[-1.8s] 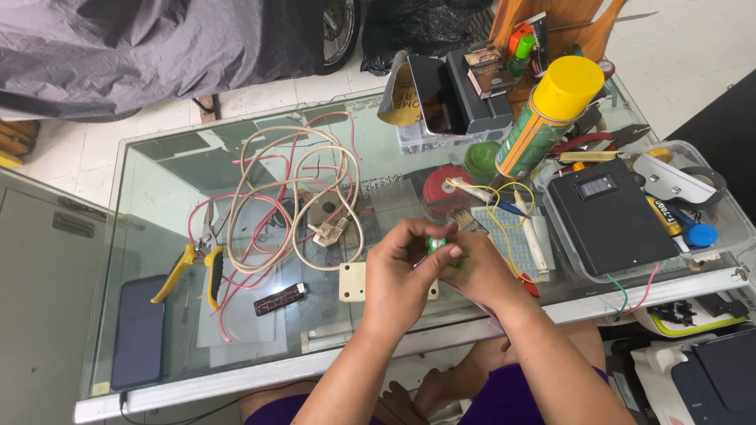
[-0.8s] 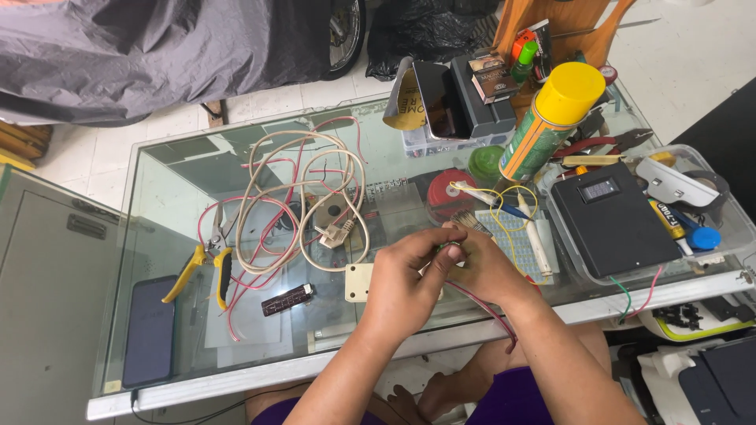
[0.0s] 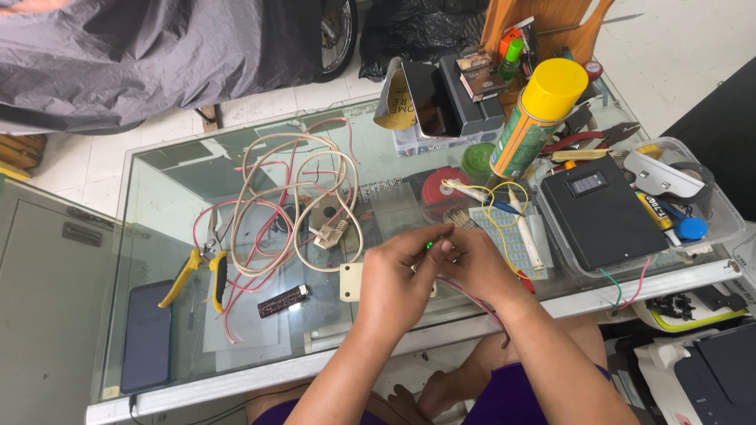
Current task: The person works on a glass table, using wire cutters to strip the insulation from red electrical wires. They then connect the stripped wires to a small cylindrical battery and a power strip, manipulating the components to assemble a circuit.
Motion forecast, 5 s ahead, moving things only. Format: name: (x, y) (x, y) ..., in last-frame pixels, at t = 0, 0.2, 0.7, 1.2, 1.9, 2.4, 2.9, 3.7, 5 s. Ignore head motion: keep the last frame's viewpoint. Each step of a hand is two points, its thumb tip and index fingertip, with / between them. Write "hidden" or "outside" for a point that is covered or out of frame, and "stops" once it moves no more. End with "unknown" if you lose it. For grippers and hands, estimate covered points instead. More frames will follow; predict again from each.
cream power strip with red lead: (364, 282) (364, 282) (364, 282) (364, 282) (364, 282) (388, 285) (411, 278) (397, 257) (402, 257)
clear tester screwdriver: (431, 248) (432, 245) (433, 238) (434, 230) (454, 230) (428, 203) (437, 212) stops
left hand: (446, 244)/(452, 231) (441, 238)/(456, 218) (442, 236)/(444, 227) (434, 237)/(453, 204) (431, 268)/(413, 209) (401, 309)/(393, 262) (411, 291)/(405, 267) (383, 315)/(375, 273) (416, 401)/(409, 407)
right hand: (424, 257)/(441, 261) (427, 261)/(434, 255) (417, 255)/(429, 261) (431, 250)/(431, 250) (417, 244)/(441, 245) (425, 228)/(443, 213) (468, 271)/(446, 284) (431, 320)/(433, 278) (407, 332)/(425, 271)

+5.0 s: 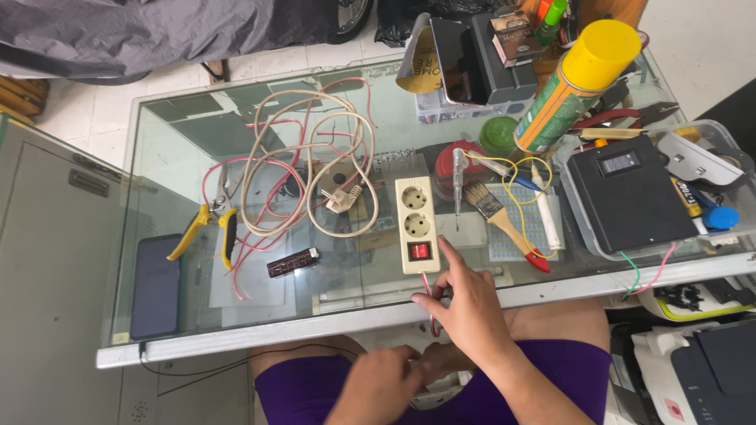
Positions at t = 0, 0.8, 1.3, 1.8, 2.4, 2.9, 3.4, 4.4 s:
cream power strip with red lead: (417, 224) (432, 208) (434, 202) (432, 204) (433, 197) stops
left hand: (422, 366)/(413, 371) (391, 358)/(400, 366) (355, 409)/outside outside/(212, 388) (359, 322)/(359, 308) (205, 268)/(197, 256) (211, 253)/(211, 253) (268, 92)/(270, 95)
right hand: (417, 299)/(440, 240) (427, 265)/(458, 218) (430, 263)/(449, 223) (422, 264)/(432, 232) (383, 325)/(371, 324) (397, 286)/(391, 292) (403, 286)/(398, 291) (395, 296)/(392, 299)

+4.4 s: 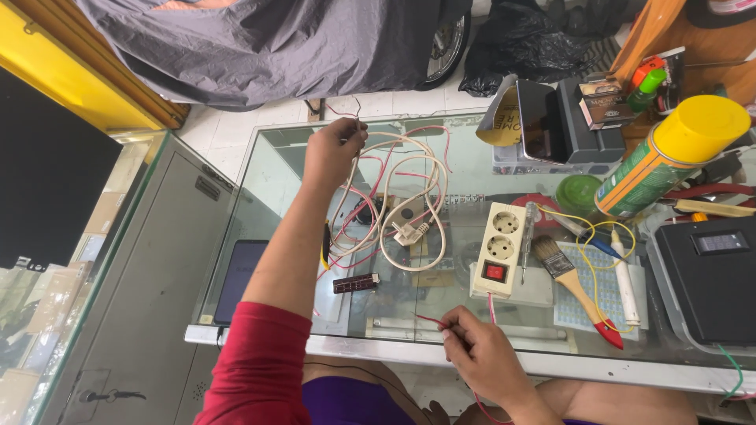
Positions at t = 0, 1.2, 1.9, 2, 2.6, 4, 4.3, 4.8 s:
yellow-handled wire cutters: (325, 242) (325, 242) (297, 201) (295, 196) (281, 179) (291, 179) stops
red twin wire piece: hidden (327, 269) (303, 281) (314, 284) (329, 290) (117, 196) (337, 281) (463, 311)
white power cord with plug: (390, 201) (390, 201) (390, 201) (390, 201) (390, 201) (367, 201) (371, 209) (371, 209)
left hand: (362, 134)/(363, 136) (305, 276)/(298, 276) (282, 300)/(285, 298) (290, 312)/(292, 308) (341, 342)/(342, 341) (137, 203)/(127, 246) (331, 256)/(299, 280) (354, 272)/(340, 233)
right hand: (447, 334)/(444, 337) (398, 296)/(395, 268) (327, 222)/(313, 214) (323, 221)/(312, 209) (302, 208)/(283, 191) (365, 231)/(355, 215) (336, 280)/(331, 275) (456, 275)/(445, 265)

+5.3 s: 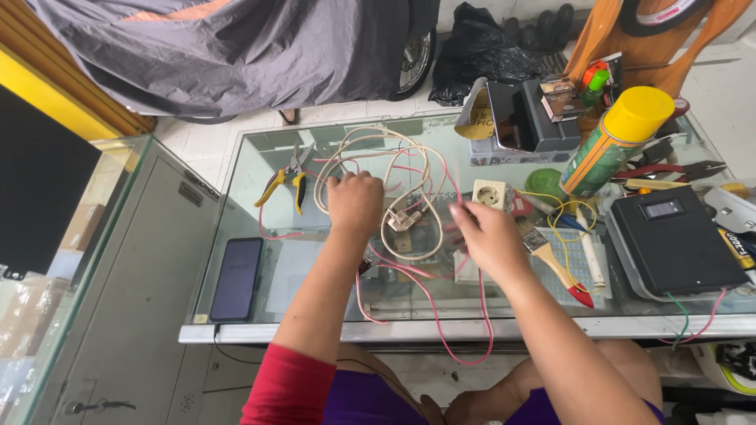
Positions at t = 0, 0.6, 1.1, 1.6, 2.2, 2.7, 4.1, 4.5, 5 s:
yellow-handled wire cutters: (291, 175) (291, 175) (291, 175) (294, 173) (261, 161) (392, 295) (431, 313) (428, 311) (423, 312)
red twin wire piece: (459, 236) (439, 252) (457, 314) (453, 297) (465, 259) (455, 245) (483, 237) stops
left hand: (370, 195)/(374, 197) (416, 267)/(407, 278) (469, 348)/(472, 337) (314, 194)/(267, 177) (261, 178)/(244, 171) (417, 320)/(412, 311) (429, 351)/(413, 310) (428, 345)/(411, 309) (420, 345)/(408, 309)
right hand: (442, 209)/(445, 210) (433, 247)/(428, 238) (486, 326)/(471, 333) (486, 319)/(475, 319) (501, 271)/(493, 269) (441, 294)/(430, 296) (485, 238)/(479, 243) (482, 239)/(476, 244) (483, 240)/(481, 250)

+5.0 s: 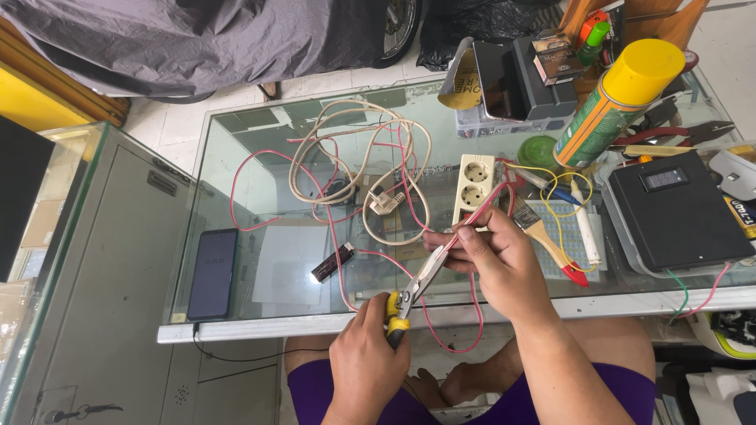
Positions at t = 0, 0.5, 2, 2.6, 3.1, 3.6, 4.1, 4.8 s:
yellow-handled wire cutters: (403, 303) (397, 309) (374, 299) (372, 297) (374, 297) (370, 296) stops
red twin wire piece: (463, 226) (462, 227) (453, 241) stops
left hand: (401, 337)/(388, 300) (392, 342)/(386, 308) (344, 324)/(350, 300) (340, 324)/(346, 305) (342, 312)/(347, 299) (337, 318)/(346, 305) (333, 312)/(340, 290) (339, 321)/(341, 291)
right hand: (463, 229)/(461, 238) (455, 233)/(461, 242) (452, 244)/(457, 259) (447, 247)/(450, 257) (446, 248)/(448, 261) (451, 244)/(441, 238) (444, 238)/(450, 260) (445, 234)/(452, 262)

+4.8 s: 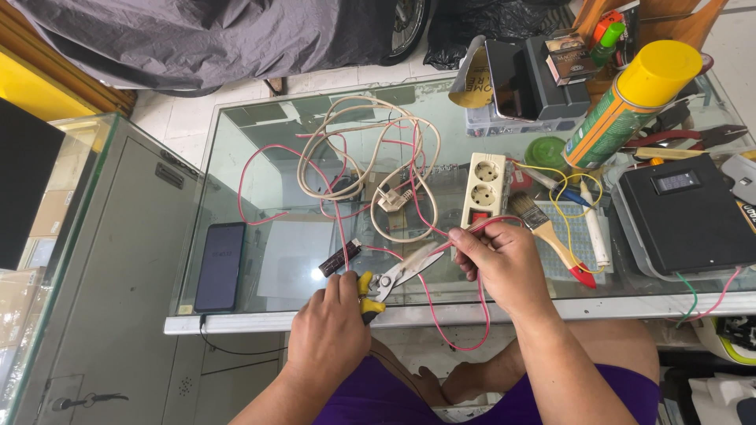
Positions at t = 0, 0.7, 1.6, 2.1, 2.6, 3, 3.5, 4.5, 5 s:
yellow-handled wire cutters: (379, 287) (402, 302) (400, 288) (364, 268) (375, 227) (385, 241) (390, 271) stops
red twin wire piece: (461, 236) (474, 282) (501, 261) (462, 241) (432, 256) (440, 295) (427, 333) (419, 345) (419, 345)
left hand: (346, 315)/(348, 285) (397, 366)/(440, 340) (420, 343)/(441, 294) (405, 292)/(394, 270) (417, 255)/(412, 238) (399, 288)/(395, 242) (363, 291)/(365, 232) stops
right hand: (455, 231)/(461, 258) (438, 381)/(461, 396) (508, 276)/(483, 270) (462, 256)/(442, 254) (441, 274)/(423, 272) (467, 265)/(452, 278) (488, 274)/(500, 302) stops

